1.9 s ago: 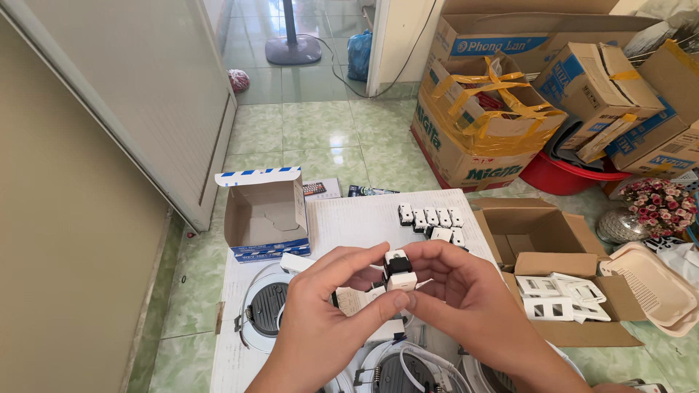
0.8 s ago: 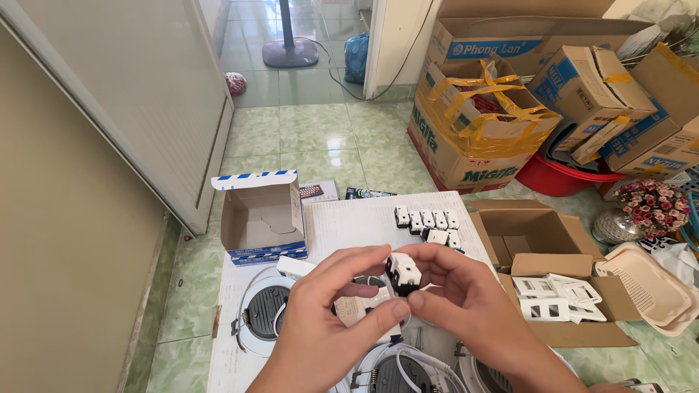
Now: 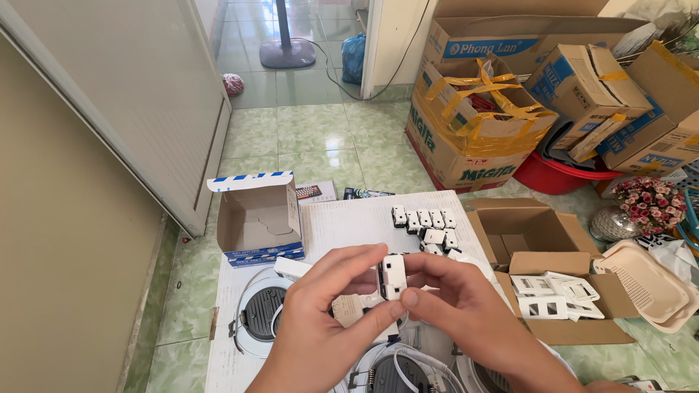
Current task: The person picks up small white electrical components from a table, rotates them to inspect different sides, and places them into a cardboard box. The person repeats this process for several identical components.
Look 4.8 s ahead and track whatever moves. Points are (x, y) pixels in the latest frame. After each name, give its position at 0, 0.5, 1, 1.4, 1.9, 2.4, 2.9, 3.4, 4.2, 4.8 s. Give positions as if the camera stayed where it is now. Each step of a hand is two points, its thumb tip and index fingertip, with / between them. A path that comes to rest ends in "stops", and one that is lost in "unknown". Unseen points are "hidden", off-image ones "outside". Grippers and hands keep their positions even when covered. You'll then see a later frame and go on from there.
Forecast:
left hand: (400, 303)/(388, 248) (397, 304)/(385, 249) (397, 303)/(388, 256) (401, 304)/(393, 258) (394, 303)/(386, 248) (398, 310)/(393, 259) (405, 310)/(383, 265) (389, 302)/(380, 261) (386, 294)/(385, 261) (397, 307)/(384, 261)
right hand: (407, 295)/(396, 266) (400, 303)/(397, 261) (409, 304)/(385, 259) (402, 298)/(393, 274) (392, 306)/(388, 258) (394, 310)/(391, 256) (396, 312)/(387, 260) (385, 311)/(389, 257) (386, 309)/(398, 258) (390, 308)/(393, 258)

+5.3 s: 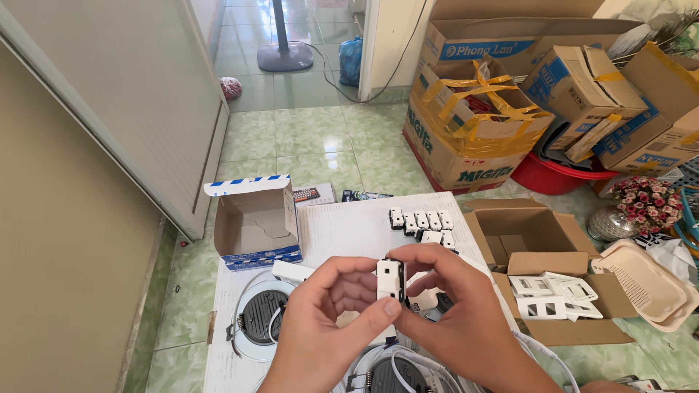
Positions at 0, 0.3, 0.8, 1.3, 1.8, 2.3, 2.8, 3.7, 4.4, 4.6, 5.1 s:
small white and black switch module: (390, 282) (388, 282) (392, 284) (391, 284) (395, 283) (385, 295) (383, 292) (378, 295) (372, 290) (335, 287) (236, 217)
left hand: (395, 306)/(378, 267) (394, 305)/(377, 270) (383, 299)/(378, 271) (382, 298)/(377, 267) (374, 292)/(379, 275) (372, 290)/(379, 289) (376, 297)/(383, 283) (372, 289)/(385, 284) (374, 303)/(364, 281) (245, 263)/(246, 308) (230, 259)/(216, 233)
right hand: (391, 303)/(390, 257) (391, 306)/(387, 258) (381, 314)/(383, 254) (380, 315)/(385, 257) (381, 313)/(390, 258) (381, 322)/(378, 269) (373, 324)/(375, 268) (377, 323)/(371, 269) (390, 308)/(383, 263) (338, 310)/(336, 265) (248, 232)/(244, 220)

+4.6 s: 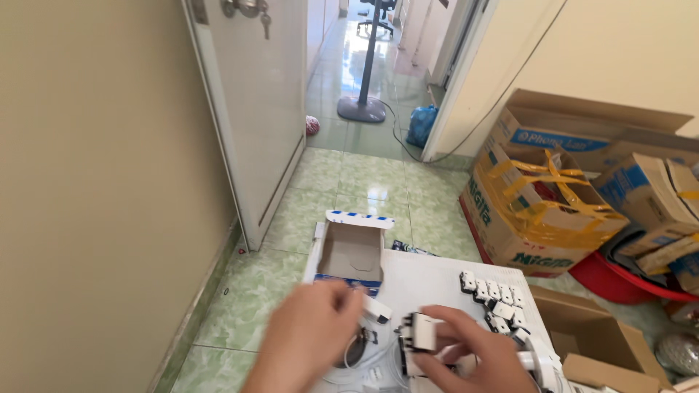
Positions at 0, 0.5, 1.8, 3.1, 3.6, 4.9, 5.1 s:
small white and black switch module: (419, 333) (333, 245) (327, 249) stops
small white and black switch module: (467, 282) (467, 282) hidden (460, 335) (465, 350) stops
left hand: (361, 289)/(352, 329) (319, 281)/(308, 254) (295, 264)/(285, 254) (476, 363)/(477, 315) (486, 376)/(487, 322) (494, 380)/(492, 331) (492, 378)/(491, 333)
right hand: (417, 356)/(419, 313) (339, 260)/(335, 248) (411, 259)/(411, 260) (484, 318)/(467, 347) (480, 377)/(466, 343) (489, 358)/(465, 345) (483, 361)/(462, 354)

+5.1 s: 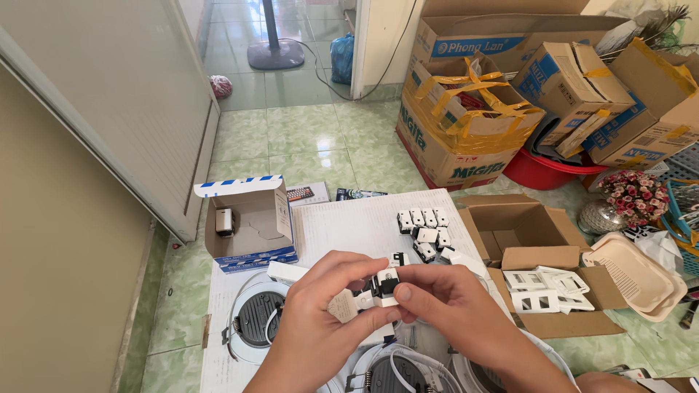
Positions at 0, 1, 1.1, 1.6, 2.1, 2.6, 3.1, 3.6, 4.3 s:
left hand: (397, 308)/(390, 263) (395, 307)/(383, 254) (394, 306)/(383, 256) (395, 309)/(388, 257) (390, 301)/(383, 262) (396, 305)/(387, 265) (383, 301)/(381, 255) (389, 304)/(382, 261) (397, 307)/(380, 264)
right hand: (396, 290)/(380, 287) (399, 303)/(382, 256) (400, 297)/(384, 256) (395, 300)/(390, 268) (386, 309)/(380, 268) (398, 295)/(378, 273) (393, 303)/(384, 263) (386, 313)/(381, 258) (390, 310)/(381, 260)

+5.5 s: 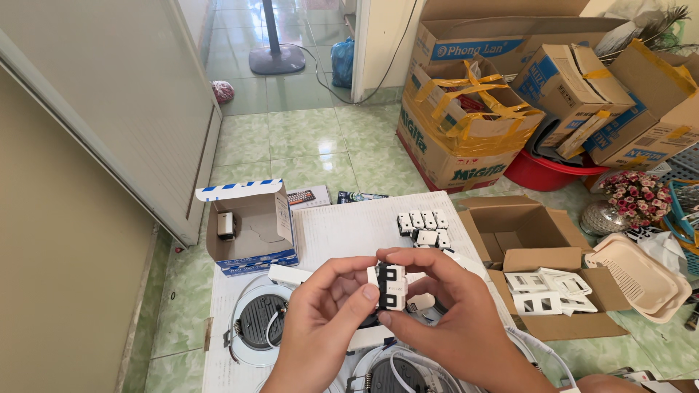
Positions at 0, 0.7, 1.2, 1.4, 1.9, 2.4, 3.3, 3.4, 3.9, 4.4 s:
small white and black switch module: (388, 287) (391, 286) (387, 286) (387, 286) (385, 286) (386, 289) (384, 287) (380, 292) stops
left hand: (373, 290)/(376, 263) (381, 301)/(374, 268) (378, 298)/(374, 276) (380, 298)/(375, 281) (379, 298)/(370, 281) (377, 298)/(375, 280) stops
right hand: (384, 314)/(387, 262) (381, 312)/(381, 261) (374, 314)/(386, 261) (377, 313)/(385, 262) (374, 314)/(377, 260) (369, 319)/(378, 262) (376, 315)/(378, 262) (378, 318)/(373, 266) (371, 322)/(367, 268) (363, 327)/(368, 269)

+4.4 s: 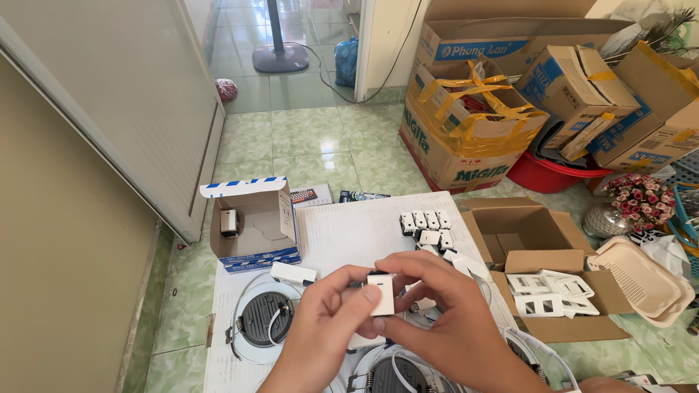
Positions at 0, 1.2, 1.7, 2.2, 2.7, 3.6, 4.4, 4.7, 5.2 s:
small white and black switch module: (380, 294) (293, 266) (250, 218) (251, 216) (242, 221) stops
small white and black switch module: (429, 237) (429, 237) (429, 237) (429, 237) (429, 237) (421, 228) (397, 289) (395, 288) (395, 283)
left hand: (373, 291)/(381, 281) (233, 241)/(253, 252) (228, 255)/(211, 222) (248, 261)/(225, 223) (239, 261)/(202, 224) (347, 294)/(333, 292) (403, 311)/(397, 258) (401, 311)/(396, 258) (396, 306)/(393, 257)
right hand: (367, 327)/(373, 269) (309, 291)/(293, 248) (273, 228)/(267, 216) (276, 228)/(263, 195) (286, 222)/(292, 224) (418, 245)/(416, 227) (400, 302)/(380, 262) (401, 303)/(386, 269) (402, 309)/(394, 266)

